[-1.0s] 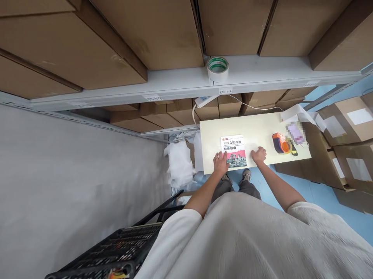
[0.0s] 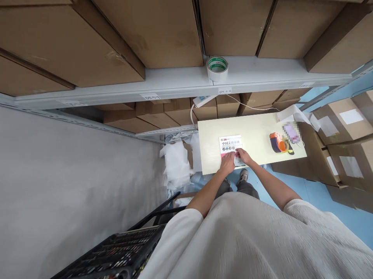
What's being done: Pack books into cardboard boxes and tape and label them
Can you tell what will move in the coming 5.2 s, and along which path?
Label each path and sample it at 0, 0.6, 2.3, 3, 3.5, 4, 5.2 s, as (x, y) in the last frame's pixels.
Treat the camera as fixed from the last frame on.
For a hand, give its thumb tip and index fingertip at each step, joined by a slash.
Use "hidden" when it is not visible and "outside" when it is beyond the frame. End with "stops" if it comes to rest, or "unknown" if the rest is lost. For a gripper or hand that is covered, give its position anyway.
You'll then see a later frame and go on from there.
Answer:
pink and white book: (231, 152) (232, 152) (237, 146) (237, 146) (242, 143) stops
black and yellow utility knife: (289, 147) (289, 147) (289, 147) (289, 147) (289, 147) (288, 146) (281, 136)
left hand: (231, 162)/(235, 155) (233, 162)/(236, 156) (232, 152)/(231, 152) (231, 156)/(229, 151) (235, 155)/(235, 150) (251, 160)/(253, 155) (248, 163)/(250, 159)
right hand: (239, 150)/(235, 151) (242, 154)/(243, 151) (234, 146)/(235, 150) unknown

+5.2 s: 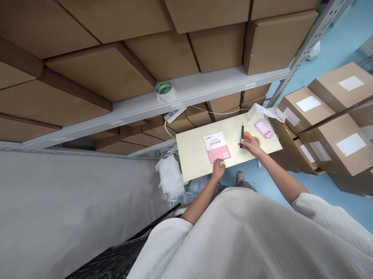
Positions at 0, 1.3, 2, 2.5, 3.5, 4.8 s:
black and yellow utility knife: (242, 136) (199, 150) (207, 169) (210, 159) (230, 89) (229, 76)
left hand: (222, 166)/(224, 161) (190, 174)/(193, 165) (190, 173)/(192, 164) (190, 173)/(192, 164) (212, 156)/(213, 152) (206, 155)/(203, 151)
right hand: (241, 142)/(242, 137) (203, 150)/(204, 153) (209, 169)/(215, 173) (214, 160)/(217, 165) (235, 96)/(234, 88) (228, 144)/(225, 142)

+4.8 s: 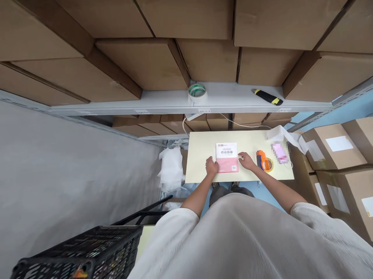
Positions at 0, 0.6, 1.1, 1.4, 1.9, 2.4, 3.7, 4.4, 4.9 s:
pink and white book: (227, 157) (227, 158) (218, 156) (208, 152) (199, 147) (197, 147) (201, 151) stops
left hand: (215, 162)/(212, 157) (219, 164)/(221, 161) (214, 165)/(214, 159) (206, 162)/(205, 156) (199, 158)/(198, 152) (198, 161)/(199, 154) (198, 232)/(189, 222) outside outside
right hand: (240, 159)/(237, 155) (238, 164)/(238, 159) (227, 162)/(228, 160) (217, 159)/(218, 156) (208, 153)/(210, 150) (209, 156)/(210, 154) (203, 212)/(202, 209) outside outside

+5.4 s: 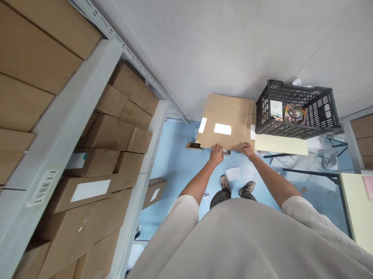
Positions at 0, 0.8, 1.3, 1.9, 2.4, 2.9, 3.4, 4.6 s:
cardboard box with white labels: (226, 123) (220, 120) (233, 109) (334, 148) outside outside (366, 200) (358, 195)
left hand: (221, 155)/(223, 148) (214, 152)/(214, 141) (223, 148)/(222, 134) (292, 185)/(308, 174) (337, 216)/(362, 217) (355, 204)/(369, 209) (338, 190)/(346, 194) (336, 196)/(333, 186)

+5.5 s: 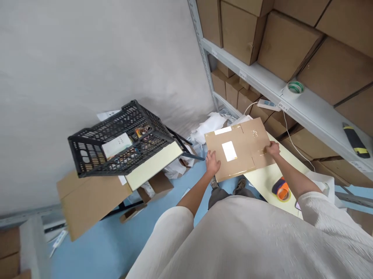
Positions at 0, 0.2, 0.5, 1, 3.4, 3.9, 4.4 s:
cardboard box with white labels: (240, 149) (239, 150) (238, 153) (244, 153) (250, 147) (268, 149) (267, 157)
left hand: (218, 161)/(215, 152) (215, 156)/(213, 145) (215, 149)/(218, 138) (224, 145)/(229, 134) (233, 119)/(236, 119) unknown
right hand: (266, 148)/(269, 143) (265, 158)/(267, 156) (262, 172)/(264, 171) (264, 177)/(264, 176) (284, 162)/(286, 165) (321, 175)/(316, 169) (315, 174)/(310, 167)

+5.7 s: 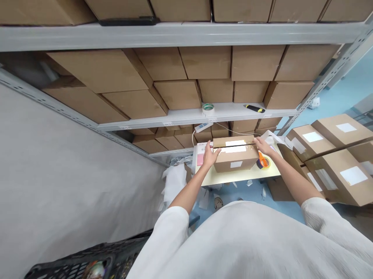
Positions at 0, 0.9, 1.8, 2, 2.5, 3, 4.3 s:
orange and blue tape dispenser: (262, 161) (262, 161) (261, 159) (261, 159) (266, 156) (260, 132) (255, 137)
left hand: (219, 149)/(211, 140) (239, 154)/(240, 146) (238, 152)/(238, 144) (238, 152)/(238, 145) (238, 152)/(238, 144) (238, 152)/(239, 145) (238, 138)/(237, 136)
right hand: (252, 140)/(252, 141) (253, 145)/(254, 143) (258, 165)/(258, 163) (256, 164)/(258, 162) (270, 158)/(269, 158) (268, 134)/(264, 135) (258, 146)/(264, 137)

